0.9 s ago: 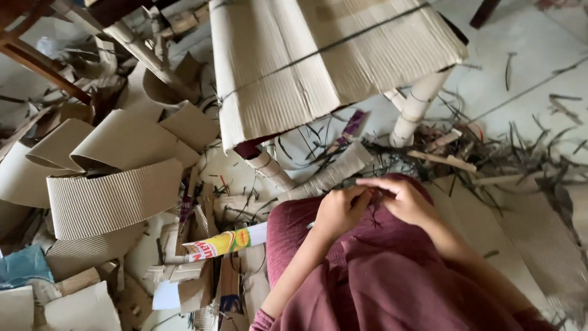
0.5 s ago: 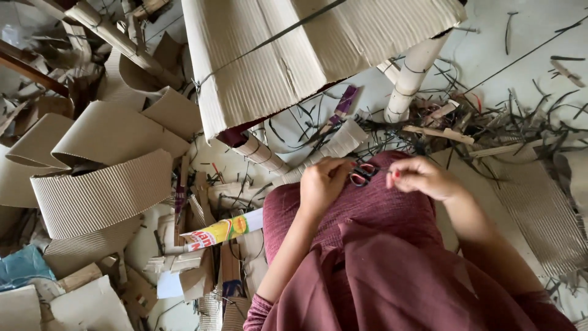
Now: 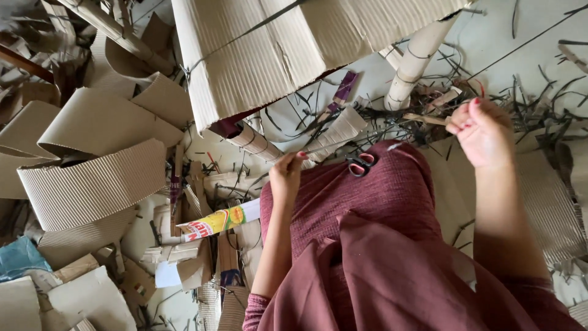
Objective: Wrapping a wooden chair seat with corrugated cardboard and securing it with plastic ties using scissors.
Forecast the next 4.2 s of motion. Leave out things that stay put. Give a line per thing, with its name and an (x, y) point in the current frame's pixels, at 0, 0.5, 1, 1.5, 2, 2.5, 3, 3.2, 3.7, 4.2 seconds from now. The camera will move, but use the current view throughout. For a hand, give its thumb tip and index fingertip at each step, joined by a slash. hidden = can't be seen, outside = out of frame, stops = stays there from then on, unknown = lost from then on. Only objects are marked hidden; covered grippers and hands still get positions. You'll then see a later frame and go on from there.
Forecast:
thin black plastic tie: (354, 140) (360, 152) (366, 180) (377, 174) (361, 160) hidden hidden hidden hidden hidden
left hand: (302, 157)/(305, 156) (363, 165)/(355, 136) (356, 191)/(356, 193) (372, 180)/(385, 177) (386, 175)/(387, 171) (400, 198)/(414, 183) (411, 203)/(423, 194) (412, 210)/(423, 203) (406, 215)/(418, 209) (417, 189)/(430, 179)
right hand: (470, 104)/(472, 108) (380, 158)/(378, 158) (412, 148)/(412, 149) (449, 110)/(449, 117) (388, 163)/(381, 151) (533, 163)/(537, 166) outside outside outside outside

